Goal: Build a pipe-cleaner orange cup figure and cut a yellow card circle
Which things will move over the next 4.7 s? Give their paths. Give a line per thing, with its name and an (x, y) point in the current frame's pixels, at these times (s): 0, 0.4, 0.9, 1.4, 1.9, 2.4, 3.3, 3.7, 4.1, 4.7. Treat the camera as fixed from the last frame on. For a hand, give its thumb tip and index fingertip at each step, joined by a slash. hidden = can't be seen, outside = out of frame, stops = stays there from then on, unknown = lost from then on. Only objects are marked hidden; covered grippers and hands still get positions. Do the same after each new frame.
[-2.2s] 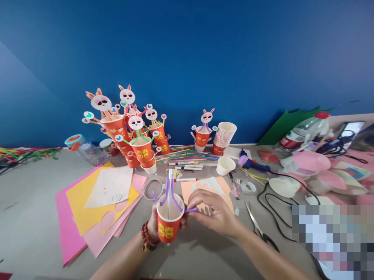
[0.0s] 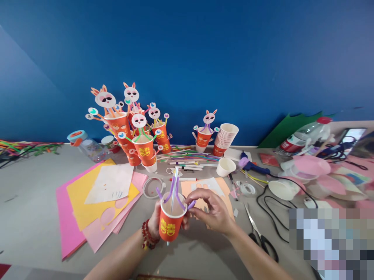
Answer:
orange paper cup with purple arms and straw: (172, 219) (172, 220) (173, 220) (175, 216) (174, 212) (176, 216) (175, 213) (174, 214) (163, 200) (174, 215)
left hand: (161, 199)/(184, 205) (162, 199)/(185, 203) (163, 203)/(184, 200) (162, 205)/(179, 195) (166, 195)/(184, 200) (169, 198)/(187, 203) (167, 195)/(184, 197) (167, 196)/(185, 202) (154, 190)/(171, 185) (165, 198)/(183, 197)
right hand: (190, 209)/(190, 201) (191, 209)/(193, 195) (192, 209)/(194, 192) (216, 188)/(218, 192) (208, 192)/(209, 202) (210, 189)/(212, 196) (203, 192)/(205, 199) (210, 191)/(214, 186) (208, 200)/(213, 215) (189, 221)/(185, 199)

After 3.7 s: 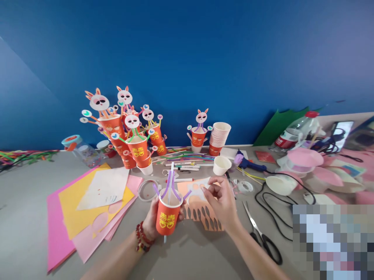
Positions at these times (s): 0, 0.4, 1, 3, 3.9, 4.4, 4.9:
orange paper cup with purple arms and straw: (168, 213) (156, 199) (167, 213) (175, 217) (183, 223) (182, 222) (177, 220)
left hand: (160, 194)/(180, 200) (146, 188)/(165, 183) (158, 195)/(178, 195) unknown
right hand: (204, 187)/(208, 182) (202, 195)/(208, 212) (184, 220)/(179, 197) (195, 205)/(190, 202) (197, 203)/(196, 203) (197, 202)/(196, 202) (208, 189)/(200, 186)

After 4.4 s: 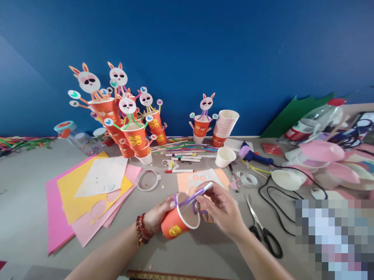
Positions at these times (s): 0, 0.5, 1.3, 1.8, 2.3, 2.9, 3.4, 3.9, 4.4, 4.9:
orange paper cup with purple arms and straw: (181, 216) (175, 213) (169, 206) (171, 207) (162, 207) (172, 213) (174, 212) (173, 216) (170, 216) (173, 220)
left hand: (178, 202)/(188, 202) (167, 199)/(182, 199) (159, 191)/(178, 191) (159, 194)/(178, 191) (153, 192)/(175, 192) (160, 198)/(178, 197) (165, 199)/(180, 197) (163, 202)/(179, 201) (160, 198)/(182, 199) (165, 203)/(182, 204)
right hand: (198, 196)/(197, 197) (210, 183)/(202, 179) (191, 196)/(187, 193) (189, 203)/(187, 196) (191, 206)/(186, 189) (188, 212)/(187, 189) (183, 227)/(183, 187) (182, 230)/(181, 187) (190, 216)/(186, 209) (194, 224)/(192, 222)

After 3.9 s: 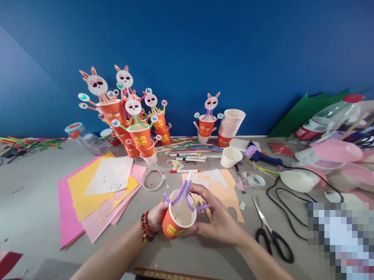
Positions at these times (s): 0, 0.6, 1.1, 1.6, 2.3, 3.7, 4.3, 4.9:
left hand: (169, 202)/(185, 201) (166, 198)/(187, 199) (171, 203)/(187, 204) (174, 204)/(187, 209) (170, 200)/(187, 201) (169, 198)/(186, 207) (168, 199)/(187, 204) (165, 200)/(182, 203)
right hand: (189, 230)/(187, 187) (197, 217)/(193, 209) (200, 224)/(199, 223) (202, 224)/(201, 223) (200, 219)/(197, 213) (198, 219)/(190, 190) stops

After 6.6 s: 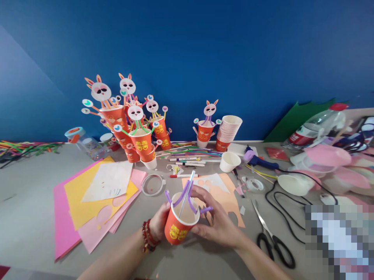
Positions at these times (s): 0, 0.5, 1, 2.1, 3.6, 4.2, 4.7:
orange paper cup with purple arms and straw: (181, 220) (184, 217) (185, 208) (183, 209) (191, 225) (186, 195) (184, 197)
left hand: (173, 201)/(188, 204) (175, 197)/(186, 199) (170, 188)/(181, 185) (174, 198)/(181, 187) (171, 187)/(174, 199) (182, 207)/(184, 197) (186, 210)/(192, 205)
right hand: (191, 231)/(190, 189) (192, 224)/(191, 193) (193, 215)/(194, 184) (201, 213)/(198, 210) (211, 221)/(215, 218) (202, 200)/(205, 204) (198, 209)/(197, 211)

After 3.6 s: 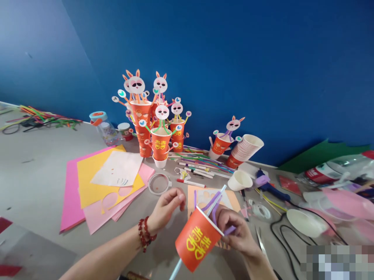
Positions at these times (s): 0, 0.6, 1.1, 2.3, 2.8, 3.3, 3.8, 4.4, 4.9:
orange paper cup with purple arms and straw: (199, 237) (196, 205) (193, 206) (194, 209) (194, 209) (195, 208) (192, 214) (191, 243) (193, 263)
left hand: (184, 194)/(182, 206) (190, 216)/(196, 208) (193, 221)/(201, 217) (191, 225)/(200, 227) (190, 224)/(198, 226) (190, 221)/(198, 224) (181, 202)/(178, 202) (180, 219)/(177, 214) (182, 239)/(179, 228)
right hand: (222, 240)/(223, 237) (211, 215)/(214, 219) (206, 223)/(205, 224) (206, 231)/(201, 229) (204, 229)/(206, 228) (204, 227)/(205, 223) (225, 204)/(225, 206) (220, 209)/(221, 213) (242, 207)/(226, 215)

